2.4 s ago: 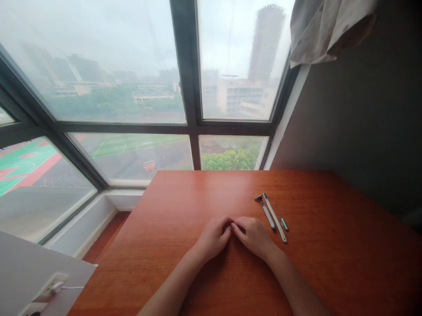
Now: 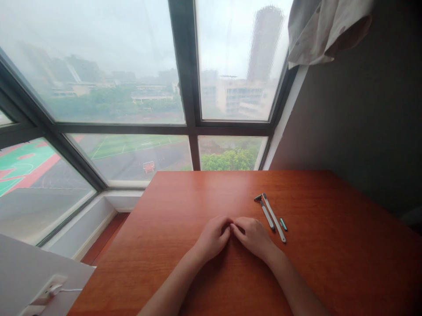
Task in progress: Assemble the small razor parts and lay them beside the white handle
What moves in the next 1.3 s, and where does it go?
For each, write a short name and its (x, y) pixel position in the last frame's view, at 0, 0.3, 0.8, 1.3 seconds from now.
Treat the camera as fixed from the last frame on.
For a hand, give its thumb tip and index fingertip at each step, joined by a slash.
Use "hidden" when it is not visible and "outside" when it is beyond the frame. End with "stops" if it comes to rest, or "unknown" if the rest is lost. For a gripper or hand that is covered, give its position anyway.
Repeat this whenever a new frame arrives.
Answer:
right hand: (233, 225)/(230, 229) (234, 225)/(230, 229) (233, 225)/(231, 229) (270, 209)/(265, 212)

